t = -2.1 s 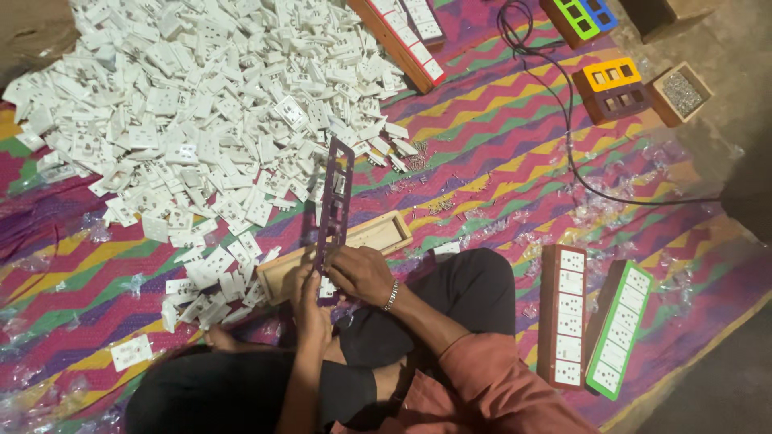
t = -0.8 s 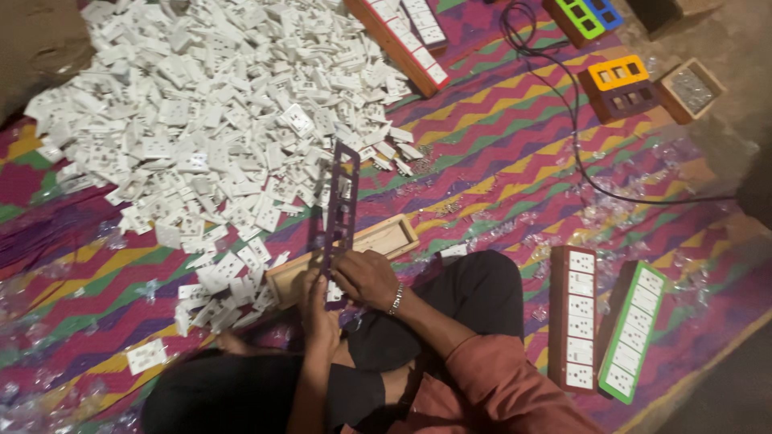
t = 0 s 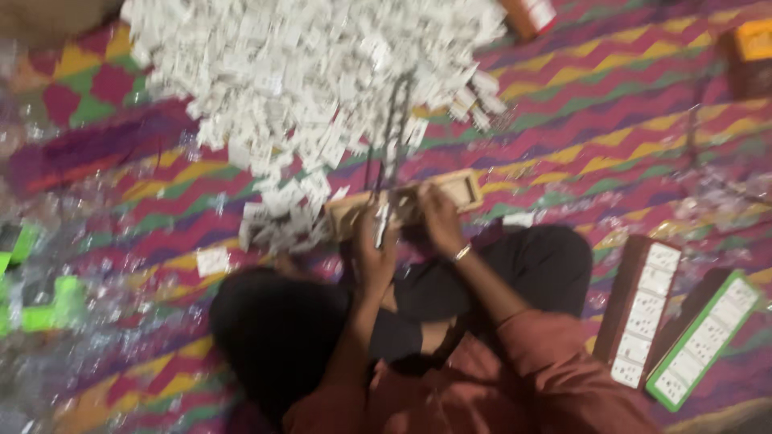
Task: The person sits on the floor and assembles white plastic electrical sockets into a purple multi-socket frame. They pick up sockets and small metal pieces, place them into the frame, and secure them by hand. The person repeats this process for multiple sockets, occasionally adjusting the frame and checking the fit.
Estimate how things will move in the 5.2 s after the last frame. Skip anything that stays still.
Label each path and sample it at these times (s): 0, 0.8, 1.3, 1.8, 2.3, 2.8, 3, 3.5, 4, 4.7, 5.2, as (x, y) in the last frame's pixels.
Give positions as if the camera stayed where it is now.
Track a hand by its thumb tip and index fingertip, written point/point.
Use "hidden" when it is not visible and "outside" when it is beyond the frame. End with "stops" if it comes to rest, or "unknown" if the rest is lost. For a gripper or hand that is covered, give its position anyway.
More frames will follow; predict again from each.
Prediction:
purple multi-socket frame: (392, 157) (421, 179) (323, 178) (370, 171) (416, 177) (412, 179) (409, 177) (413, 174) (422, 174) (450, 178) (457, 188)
white plastic socket: (381, 225) (387, 229) (343, 222) (360, 217) (388, 232) (389, 234) (386, 236) (386, 234) (393, 236) (406, 240) (416, 246)
white plastic socket: hidden hidden hidden (422, 147) (394, 214) (395, 211) (393, 213) (396, 210) (403, 213) (415, 221) (426, 229)
left hand: (390, 227)/(378, 209) (406, 245)/(367, 197) (374, 218)/(317, 204) (381, 218)/(333, 195) (409, 235)/(365, 200) (402, 238)/(379, 204) (402, 234)/(379, 205) (401, 231)/(378, 203) (407, 239)/(387, 205) (421, 251)/(403, 211) (425, 257)/(414, 218)
right hand: (421, 191)/(416, 195) (439, 189)/(430, 186) (420, 163)/(426, 151) (433, 140)/(437, 141) (412, 214)/(412, 219) (408, 213)/(417, 229) (419, 209)/(429, 222) (478, 172)/(495, 167) (491, 157)/(491, 152) (423, 209)/(426, 207) (426, 215)/(428, 211)

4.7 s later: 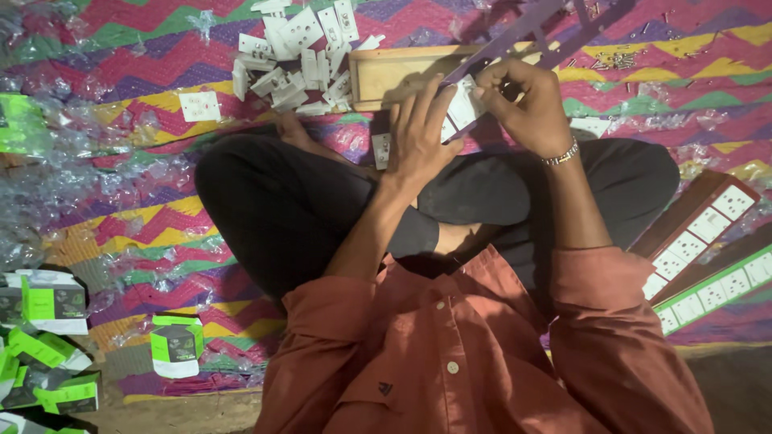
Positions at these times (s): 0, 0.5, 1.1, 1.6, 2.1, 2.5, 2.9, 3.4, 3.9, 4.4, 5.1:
purple multi-socket frame: (531, 51) (534, 68) (531, 65) (527, 62) (508, 61) (473, 27) (418, 18) outside (406, 7) (442, 4) (439, 30)
white plastic socket: (445, 127) (455, 136) (453, 135) (448, 132) (443, 129) (425, 118) (411, 98) (415, 117) (417, 116) (427, 122) (428, 127)
white plastic socket: (464, 104) (474, 118) (470, 113) (467, 111) (461, 105) (442, 85) (416, 69) (416, 77) (413, 73) (432, 84) (433, 87)
left hand: (458, 143)/(452, 87) (461, 152)/(464, 99) (460, 150)/(463, 102) (456, 147)/(463, 107) (459, 142)/(460, 88) (451, 121)/(429, 67) (422, 103)/(411, 75) (408, 109)/(432, 79) (407, 102)/(432, 67) (433, 111)/(442, 78) (427, 103)/(450, 98)
right hand: (480, 89)/(485, 87) (482, 98)/(486, 94) (477, 99)/(489, 95) (475, 96)/(486, 96) (529, 50)/(531, 72) (682, 1)/(669, 18) (564, 56)/(579, 46) (543, 57)/(551, 42) (550, 44)/(572, 34) (529, 48)/(526, 42) (456, 81)/(454, 83)

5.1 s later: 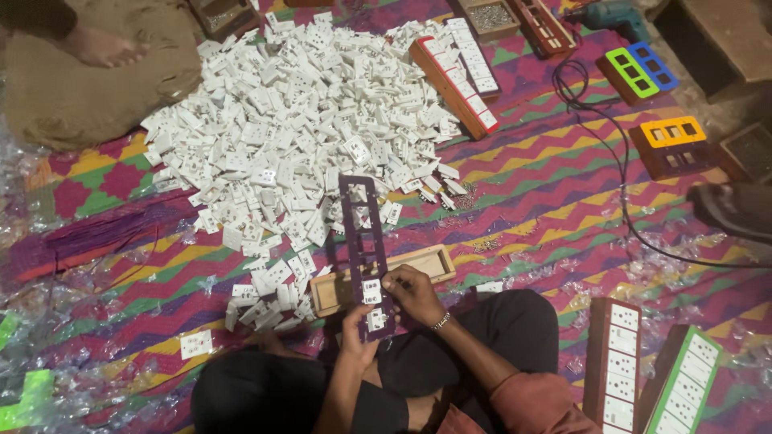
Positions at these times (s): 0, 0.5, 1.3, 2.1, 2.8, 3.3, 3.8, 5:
purple multi-socket frame: (365, 256) (368, 259) (364, 261) (359, 263) (360, 261) (336, 262) (333, 261) (331, 256)
white plastic socket: (375, 319) (377, 321) (373, 322) (371, 324) (371, 324) (359, 318) stops
white plastic socket: (372, 291) (373, 293) (369, 294) (367, 295) (368, 295) (349, 291) stops
left hand: (369, 302)/(386, 295) (368, 303)/(380, 296) (363, 306)/(376, 299) (360, 306)/(373, 296) (361, 304)/(374, 298) (352, 301)/(362, 287) (342, 302)/(357, 289) (339, 301)/(355, 291)
right hand: (386, 283)/(386, 284) (383, 285)/(384, 286) (383, 286)/(383, 286) (382, 294)/(383, 287) (380, 293)/(385, 288) (377, 305)/(369, 278) (384, 300)/(373, 286) (390, 300)/(369, 274)

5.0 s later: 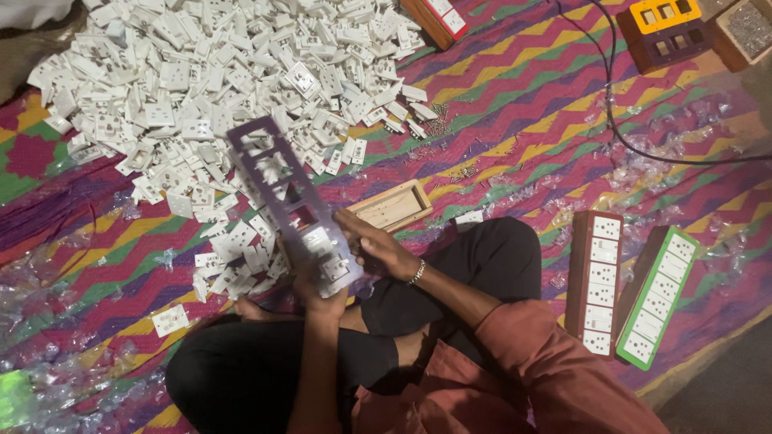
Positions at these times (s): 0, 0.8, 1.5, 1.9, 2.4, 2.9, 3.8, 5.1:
purple multi-socket frame: (293, 207) (303, 199) (312, 179) (354, 192) (360, 199) stops
white plastic socket: (318, 241) (327, 242) (324, 240) (340, 238) stops
left hand: (312, 252)/(327, 239) (320, 253)/(339, 244) (344, 254)/(320, 237) (355, 245)/(327, 226) (356, 256)/(337, 235) (357, 258)/(348, 233) stops
right hand: (362, 246)/(338, 221) (367, 241)/(338, 220) (416, 147)/(419, 138) (419, 143)/(422, 144) (431, 134)/(435, 133) (411, 178)/(410, 173) (369, 236)/(368, 235) (366, 238)/(366, 236)

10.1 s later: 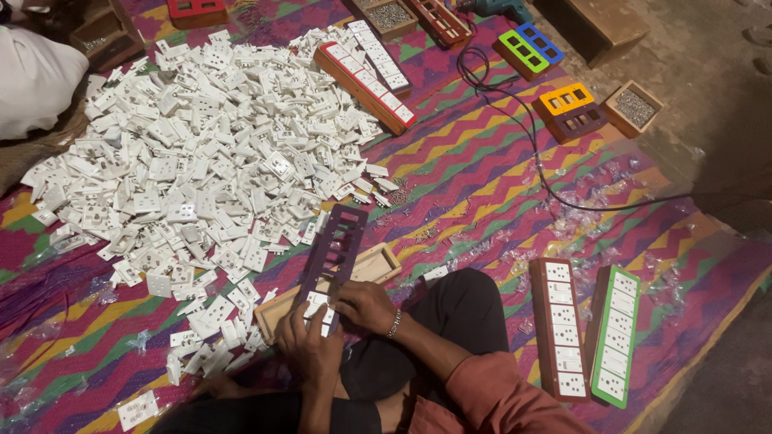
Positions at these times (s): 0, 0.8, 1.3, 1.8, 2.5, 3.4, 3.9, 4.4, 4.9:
purple multi-socket frame: (333, 268) (321, 269) (325, 268) (322, 271) (317, 273) (295, 261) (292, 259) (326, 268) (343, 263)
white plastic socket: (318, 327) (312, 328) (312, 327) (312, 327) (307, 328) (299, 329) (300, 324) (331, 321) (341, 323)
white plastic socket: (320, 306) (313, 307) (315, 307) (314, 308) (310, 309) (296, 306) (298, 303) (332, 305) (343, 305)
left hand: (333, 321)/(325, 308) (328, 325)/(320, 308) (323, 318)/(318, 308) (327, 320)/(318, 309) (323, 321)/(317, 310) (316, 313)/(302, 305) (315, 313)/(299, 304) (339, 311)/(329, 301) (347, 313)/(339, 302)
right hand: (333, 307)/(334, 301) (342, 313)/(325, 307) (342, 317)/(328, 309) (335, 315)/(329, 308) (335, 317)/(324, 309) (340, 302)/(331, 296) (338, 306)/(332, 302) (406, 214)/(413, 205) (421, 228)/(419, 224)

